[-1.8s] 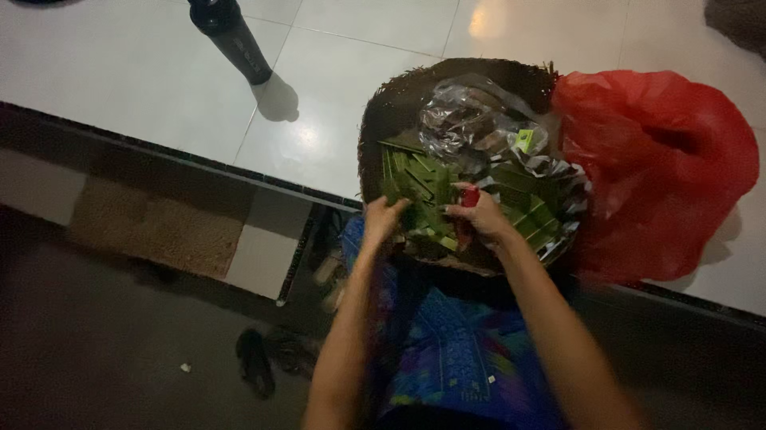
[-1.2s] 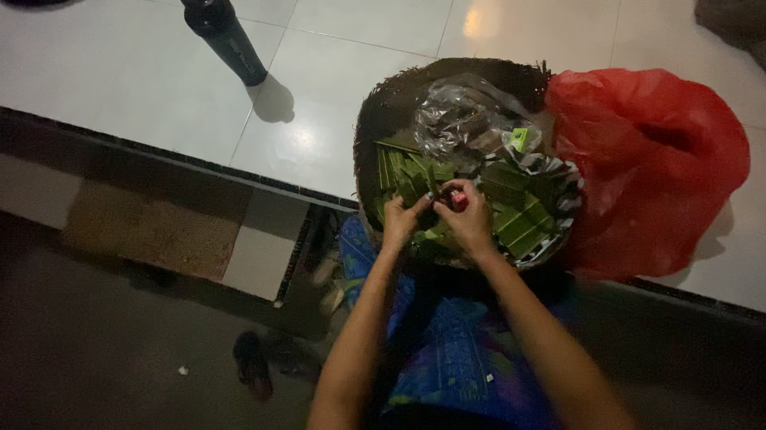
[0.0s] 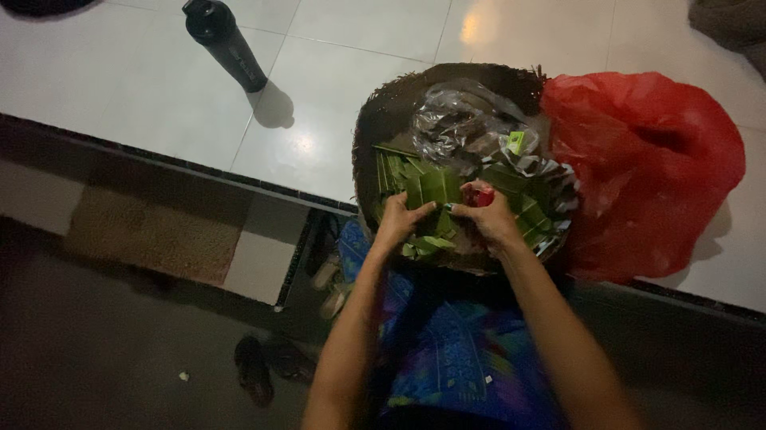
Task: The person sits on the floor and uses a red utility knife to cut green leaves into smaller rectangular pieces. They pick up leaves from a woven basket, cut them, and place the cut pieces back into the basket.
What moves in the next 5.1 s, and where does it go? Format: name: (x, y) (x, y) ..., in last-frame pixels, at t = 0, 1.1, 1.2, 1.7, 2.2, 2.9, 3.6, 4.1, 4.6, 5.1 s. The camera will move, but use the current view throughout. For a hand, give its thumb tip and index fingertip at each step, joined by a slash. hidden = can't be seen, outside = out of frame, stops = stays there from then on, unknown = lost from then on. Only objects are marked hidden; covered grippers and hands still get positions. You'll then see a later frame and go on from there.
red stapler: (481, 198) (474, 182) (467, 196) (457, 210) (451, 229) (505, 182) (487, 216) (477, 237) (439, 221) (444, 208)
green leaf square: (433, 193) (438, 207) (436, 211) (438, 214) (423, 184) (427, 179) (522, 207) stops
left hand: (433, 206)/(430, 200) (430, 214)/(425, 207) (431, 216)/(429, 205) (438, 219)/(435, 205) (420, 188)/(396, 192) (423, 182)/(417, 191) (499, 199)/(487, 184) (400, 212)/(397, 208) (400, 221)/(393, 211) (379, 203)/(381, 189)
right hand: (452, 209)/(461, 193) (465, 181)/(470, 165) (455, 212)/(460, 176) (453, 217)/(459, 195) (442, 219)/(438, 217) (492, 187)/(496, 169) (604, 182)/(601, 186) (481, 204)/(463, 212) (435, 233)/(443, 214) (429, 217)/(437, 200)

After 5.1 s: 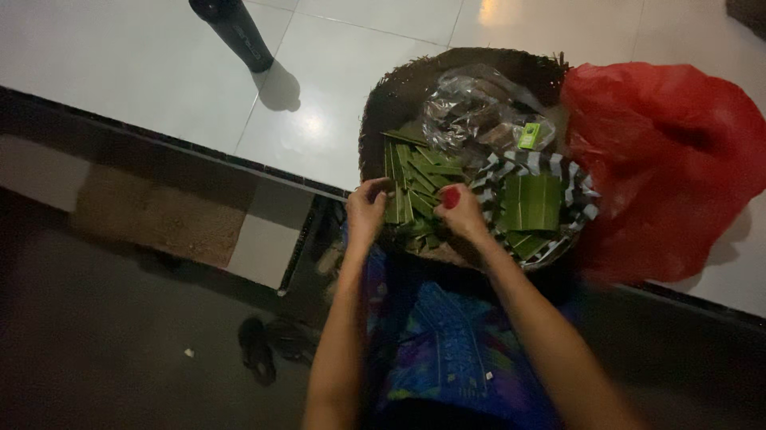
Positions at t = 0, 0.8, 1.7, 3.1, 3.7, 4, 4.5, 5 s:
red stapler: (450, 198) (465, 190) (459, 168) (469, 170) (437, 207) (432, 205) (454, 178) (424, 191)
green leaf square: (396, 201) (429, 196) (423, 173) (377, 194) (381, 197) (366, 193) stops
left hand: (384, 192)/(386, 178) (427, 198)/(421, 181) (421, 189)/(426, 181) (374, 195)/(377, 179) (379, 195)/(379, 182) (363, 192)/(364, 176) stops
right hand: (435, 208)/(444, 190) (448, 183)/(446, 168) (436, 185)/(430, 159) (441, 184)/(452, 159) (424, 219)/(446, 197) (430, 222)/(444, 191) (437, 188)/(444, 170) (415, 197)/(418, 180)

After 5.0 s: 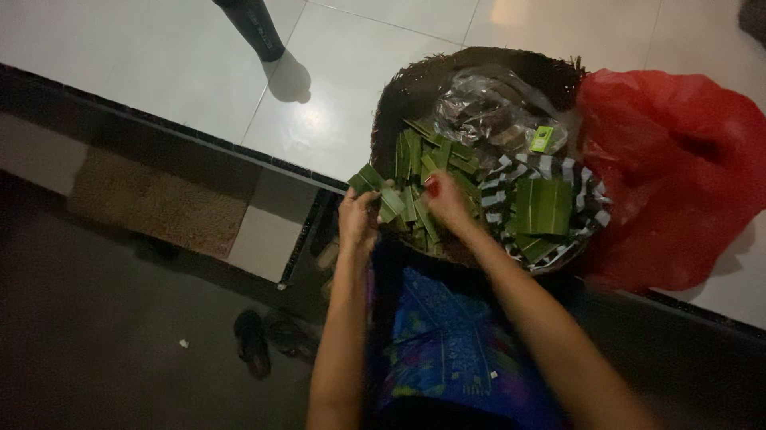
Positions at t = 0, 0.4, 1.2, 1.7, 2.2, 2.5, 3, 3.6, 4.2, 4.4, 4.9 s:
red stapler: (432, 188) (431, 197) (486, 205) (502, 198) (496, 206) (508, 209) (507, 201) (508, 186) (479, 212) (479, 212) (470, 235)
green leaf square: (377, 190) (378, 193) (436, 195) (453, 201) (450, 207) (452, 206) (454, 208) (457, 212) (457, 213) (456, 213) (447, 181)
left hand: (375, 191)/(375, 175) (376, 191)/(375, 178) (448, 202)/(428, 182) (455, 204)/(450, 195) (450, 204)/(451, 201) (448, 203)/(444, 198) (452, 203)/(451, 195) (454, 205)/(451, 195) (464, 220)/(460, 212) (459, 221)/(455, 197) (443, 183)/(439, 177)
right hand: (423, 193)/(426, 176) (416, 207)/(424, 191) (462, 201)/(467, 186) (470, 205)/(479, 184) (467, 211)/(479, 194) (478, 208)/(488, 193) (478, 204)/(489, 188) (498, 183)/(500, 169) (472, 223)/(482, 200) (469, 222)/(479, 197) (464, 222)/(455, 221)

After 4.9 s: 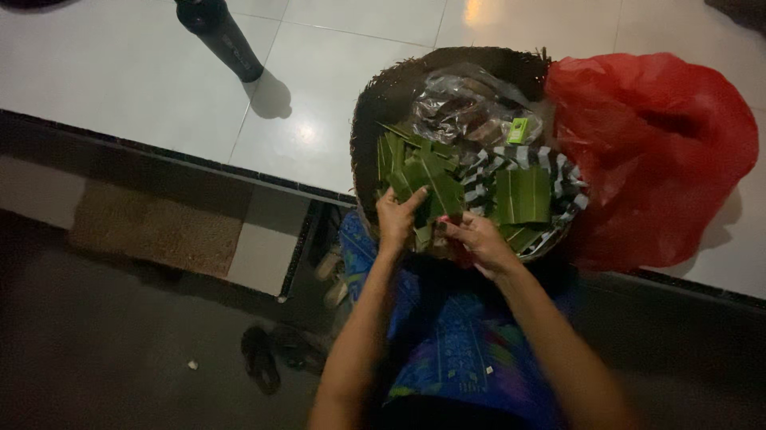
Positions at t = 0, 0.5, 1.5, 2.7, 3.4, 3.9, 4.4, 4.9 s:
red stapler: (454, 236) (464, 243) (545, 195) (464, 177) (463, 178) (463, 177) (456, 174) (426, 206)
green leaf square: (427, 186) (441, 187) (516, 194) (523, 202) stops
green leaf square: hidden hidden hidden (424, 187) (424, 191) (427, 194) (419, 185) (408, 201)
left hand: (423, 189)/(419, 183) (442, 194)/(439, 191) (407, 186)/(404, 179) (404, 194)/(403, 187) (418, 199)/(415, 196) (419, 191)/(419, 182) (416, 202)/(411, 189) (403, 203)/(410, 190)
right hand: (445, 225)/(438, 224) (450, 216)/(450, 213) (531, 192)/(548, 173) (440, 196)/(449, 181) (437, 194)/(442, 176) (433, 195)/(438, 173) (426, 192)/(432, 166) (415, 199)/(413, 187)

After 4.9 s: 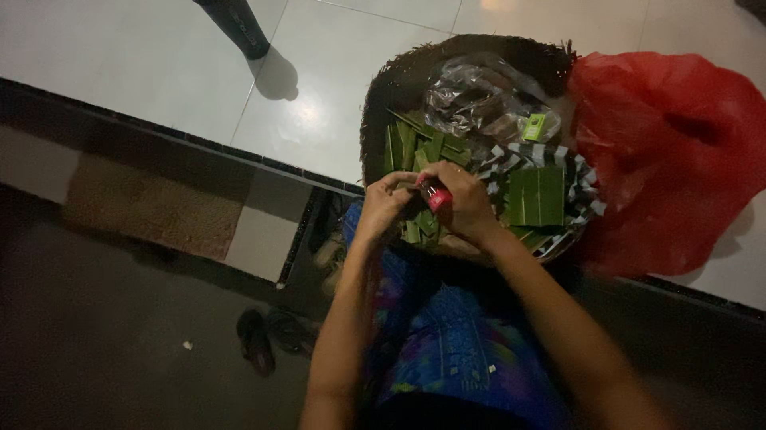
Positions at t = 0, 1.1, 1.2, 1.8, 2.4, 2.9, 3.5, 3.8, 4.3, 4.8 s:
red stapler: (437, 197) (472, 189) (477, 187) (426, 198) (466, 185) (472, 186) (448, 189) (460, 175) (418, 205) (462, 186)
green leaf square: (418, 191) (368, 177) (373, 179) (382, 188) (358, 191) (360, 191) (363, 193) (362, 194) (366, 194) (402, 193)
left hand: (411, 192)/(419, 179) (363, 180)/(363, 170) (370, 180)/(363, 167) (378, 184)/(371, 172) (357, 188)/(351, 176) (361, 189)/(354, 175) (362, 191)/(356, 178) (361, 191)/(352, 176) (364, 192)/(352, 176) (397, 196)/(397, 192)
right hand: (426, 189)/(425, 177) (453, 208)/(458, 196) (456, 205)/(460, 187) (425, 213)/(432, 189) (446, 186)/(452, 179) (453, 178)/(456, 172) (440, 203)/(446, 183) (449, 184)/(459, 165) (419, 218)/(417, 195) (438, 195)/(443, 180)

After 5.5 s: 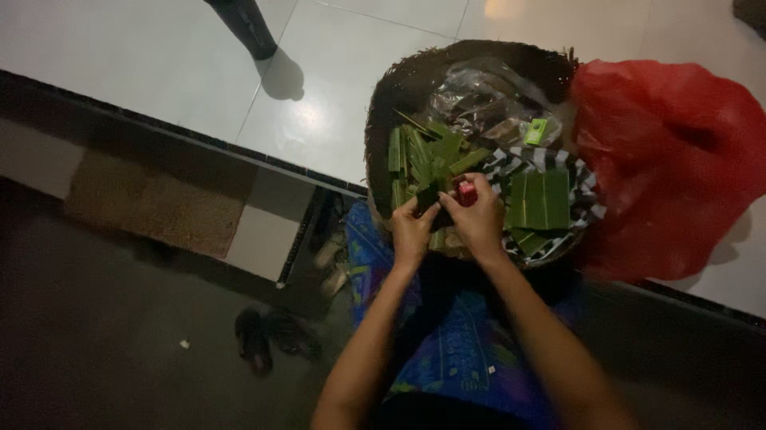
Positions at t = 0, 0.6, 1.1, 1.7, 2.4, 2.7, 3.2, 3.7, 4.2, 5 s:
red stapler: (466, 192) (506, 201) (504, 205) (506, 207) (486, 205) (482, 199) (471, 222) (467, 222) (533, 199) (445, 181)
green leaf square: (432, 199) (453, 204) (454, 203) (454, 210) (457, 201) (457, 203) (451, 195) (458, 195) (484, 191) (543, 193)
left hand: (439, 203)/(440, 193) (445, 206)/(444, 199) (456, 209)/(452, 201) (453, 206)/(449, 202) (463, 206)/(459, 201) (468, 207)/(466, 200) (454, 198)/(450, 193) (462, 202)/(459, 202) (455, 200)/(446, 190) (375, 176)/(379, 169)
right hand: (443, 195)/(461, 182) (477, 205)/(483, 192) (477, 202)/(486, 188) (478, 214)/(488, 197) (481, 216)/(485, 187) (475, 208)/(483, 193) (470, 227)/(470, 214) (467, 222)/(465, 222) (516, 206)/(533, 185) (440, 191)/(449, 179)

